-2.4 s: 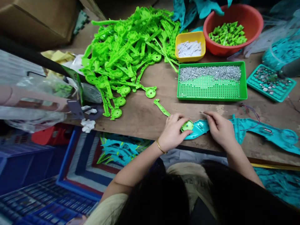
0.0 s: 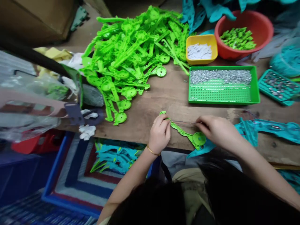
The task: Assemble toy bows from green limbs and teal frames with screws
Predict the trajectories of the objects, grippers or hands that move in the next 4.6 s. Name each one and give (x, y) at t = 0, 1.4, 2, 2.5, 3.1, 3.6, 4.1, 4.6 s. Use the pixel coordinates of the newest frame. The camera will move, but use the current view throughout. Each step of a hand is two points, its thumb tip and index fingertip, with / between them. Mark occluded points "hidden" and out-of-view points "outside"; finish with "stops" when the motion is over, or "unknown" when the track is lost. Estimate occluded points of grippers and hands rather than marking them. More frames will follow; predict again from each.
green limb half: (184, 133) (175, 129) (176, 129) (184, 131) (185, 129) (182, 128) (181, 129) (185, 130)
left hand: (169, 123)/(172, 122) (168, 126)/(169, 125) (169, 131)/(171, 123) (178, 128)/(181, 124) (179, 125)/(181, 121) (179, 127)/(181, 122) (179, 128)/(180, 122) (178, 129)/(180, 123)
right hand: (198, 124)/(197, 126) (182, 136)/(178, 131) (183, 136)/(181, 135) (187, 135)/(187, 131) (185, 128)/(184, 120) (183, 135)/(183, 130) (186, 134)/(188, 133) (189, 132)/(189, 130)

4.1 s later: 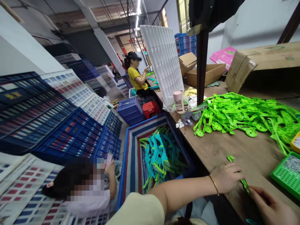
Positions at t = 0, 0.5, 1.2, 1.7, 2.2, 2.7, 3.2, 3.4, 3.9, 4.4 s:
green limb half: (244, 182) (248, 189) (247, 178) (250, 185) (250, 184) (249, 182) (248, 182) (248, 183) stops
left hand: (242, 180)/(245, 178) (241, 179)/(245, 178) (243, 171)/(246, 172) (247, 178)/(248, 179) (248, 178)/(247, 178) (248, 179)/(247, 180) (247, 178)/(249, 176) (249, 179)/(249, 179) stops
right hand: (251, 190)/(250, 194) (254, 195)/(251, 194) (255, 191)/(251, 191) (260, 190)/(258, 189) (259, 192)/(253, 189) (255, 185)/(252, 187) (257, 189)/(256, 193) (256, 190)/(255, 193) (257, 190)/(255, 193) (255, 188)/(254, 193)

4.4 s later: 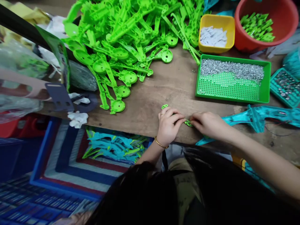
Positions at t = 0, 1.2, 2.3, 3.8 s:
teal bow frame: (255, 117) (262, 118) (258, 117) (267, 115)
left hand: (185, 118)/(185, 119) (193, 135)/(197, 128) (196, 132)/(198, 127) (221, 135)/(220, 124)
right hand: (191, 121)/(192, 123) (200, 131)/(198, 130) (221, 123)/(221, 125) (239, 115)/(237, 118)

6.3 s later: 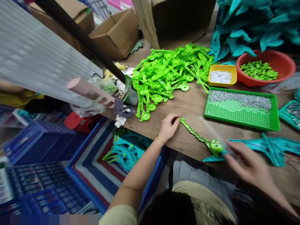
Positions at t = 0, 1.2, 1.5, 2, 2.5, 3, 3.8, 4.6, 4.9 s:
green limb half: (202, 138) (200, 134) (200, 135) (203, 136) (199, 131) (202, 134) stops
green limb half: hidden hidden hidden hidden (186, 120) (161, 72) (164, 76) stops
green limb cover half: hidden hidden hidden hidden hidden hidden hidden (191, 44) (188, 105)
left hand: (179, 119)/(181, 118) (183, 120)/(181, 119) (173, 94)/(169, 93) (197, 78)/(202, 78) (180, 113)/(182, 111) (165, 59)/(161, 51) (192, 82)/(191, 77) (199, 67)/(199, 65) (211, 125)/(209, 120)

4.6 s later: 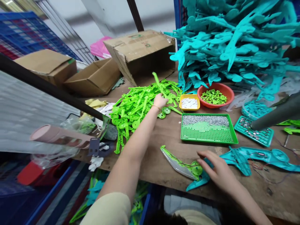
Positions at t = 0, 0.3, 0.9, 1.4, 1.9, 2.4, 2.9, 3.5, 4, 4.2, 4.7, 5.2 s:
teal bow frame: (239, 159) (239, 159) (239, 159) (239, 159) (239, 159) (239, 159) (242, 158) (241, 156) (242, 157) (246, 159) (242, 158) (244, 157)
translucent curved blade insert: (178, 168) (179, 168) (180, 169) (181, 169) (180, 168) (181, 169) (172, 167) (174, 168) (174, 171) hidden hidden hidden
green limb cover half: (160, 87) (162, 139) (181, 162) (182, 162) (181, 163) (181, 162) (174, 162) (175, 163) (174, 164) (173, 166) (172, 170) (171, 168)
left hand: (171, 101)/(170, 99) (184, 154)/(183, 148) (165, 152)/(163, 149) (164, 148)/(163, 148) (168, 149)/(163, 149) (170, 153)/(167, 151) (177, 164)/(171, 159) (165, 156)/(161, 152) (166, 160)/(163, 153) (182, 174)/(179, 163) (186, 175)/(183, 169) (193, 176)/(189, 170)
right hand: (200, 160)/(197, 152) (179, 162)/(177, 146) (194, 177)/(190, 165) (194, 177)/(190, 165) (194, 177)/(191, 166) (195, 179)/(196, 157) (180, 173)/(190, 168) (177, 173)/(185, 168) (179, 173)/(182, 170) (186, 176)/(187, 173) (189, 177)/(189, 176) (193, 174)/(194, 175)

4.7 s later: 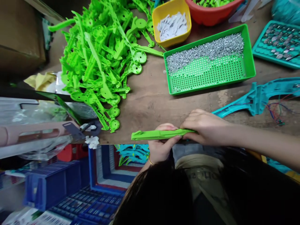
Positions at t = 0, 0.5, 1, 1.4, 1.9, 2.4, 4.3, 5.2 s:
teal bow frame: (257, 98) (260, 96) (267, 96) (262, 103) (255, 101) (220, 112) (209, 120) (217, 118)
translucent curved blade insert: hidden hidden hidden (165, 133) (157, 127) (148, 122) (145, 120) hidden
green limb cover half: (163, 134) (162, 131) (161, 128) (164, 127) (160, 120) (153, 118) (149, 116) hidden
left hand: (180, 135)/(175, 130) (189, 133)/(184, 128) (162, 132)/(157, 125) (144, 123)/(146, 119) (197, 136)/(192, 125) (169, 129)/(168, 126) (194, 124)/(199, 119) outside
right hand: (184, 135)/(185, 133) (189, 131)/(191, 131) (173, 135)/(175, 132) (175, 132)/(181, 128) (173, 120)/(182, 110) outside unknown

